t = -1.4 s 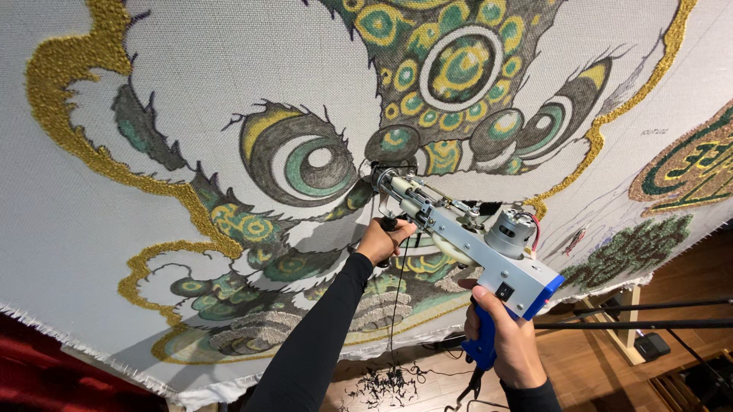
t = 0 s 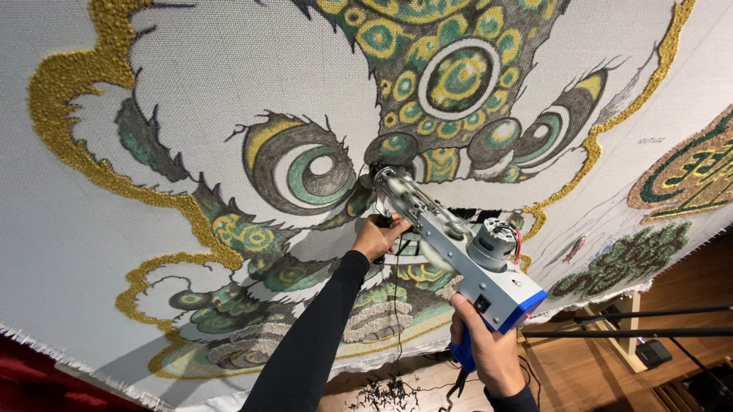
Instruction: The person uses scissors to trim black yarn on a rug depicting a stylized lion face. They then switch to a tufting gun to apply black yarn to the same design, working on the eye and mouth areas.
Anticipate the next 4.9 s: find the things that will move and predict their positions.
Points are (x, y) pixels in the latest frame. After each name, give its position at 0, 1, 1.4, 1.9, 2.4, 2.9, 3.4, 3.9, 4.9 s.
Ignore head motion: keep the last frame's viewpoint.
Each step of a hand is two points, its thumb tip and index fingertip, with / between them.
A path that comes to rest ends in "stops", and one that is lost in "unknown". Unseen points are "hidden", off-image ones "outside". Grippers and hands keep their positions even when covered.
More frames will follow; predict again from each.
white and blue tufting gun: (464, 257) (496, 267) (513, 276) (498, 276) (494, 274) (488, 266) (461, 263) (438, 257) (453, 259)
left hand: (406, 225)/(400, 229) (420, 237)/(422, 240) (433, 242)/(432, 243) (424, 250)/(425, 251) (422, 249)/(423, 250) (420, 245)/(421, 247) (412, 236)/(411, 235) (398, 226)/(395, 236) (402, 221)/(397, 225)
right hand: (458, 300)/(458, 306) (512, 322)/(490, 309) (532, 334)/(503, 318) (514, 329)/(491, 319) (509, 326)/(487, 316) (504, 318)/(483, 310) (464, 316)/(468, 315) (440, 311)/(447, 300) (445, 306)/(446, 317)

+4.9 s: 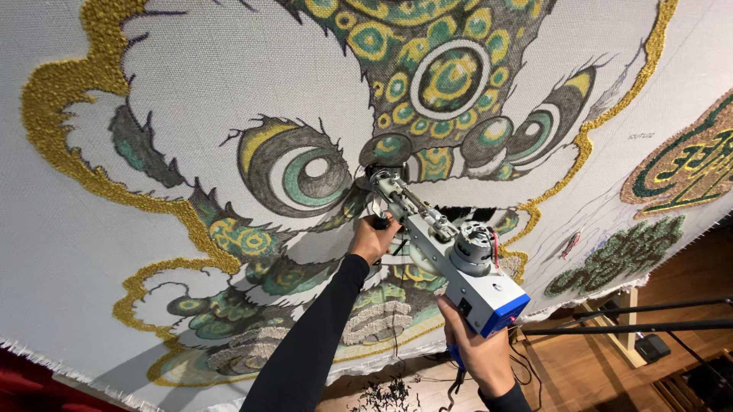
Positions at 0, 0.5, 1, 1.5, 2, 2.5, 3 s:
white and blue tufting gun: (450, 259) (453, 259) (469, 262) (492, 273) (513, 278) (502, 283) (506, 280)
left hand: (399, 222)/(394, 226) (399, 221)/(396, 224) (409, 232)/(406, 232) (424, 244)/(420, 240) (436, 247)/(431, 242) (431, 256)/(428, 252) (431, 253)/(427, 252)
right hand: (444, 305)/(445, 316) (447, 303)/(449, 317) (471, 311)/(472, 325) (506, 326)/(492, 311) (529, 334)/(505, 316) (517, 337)/(499, 322) (520, 333)/(499, 318)

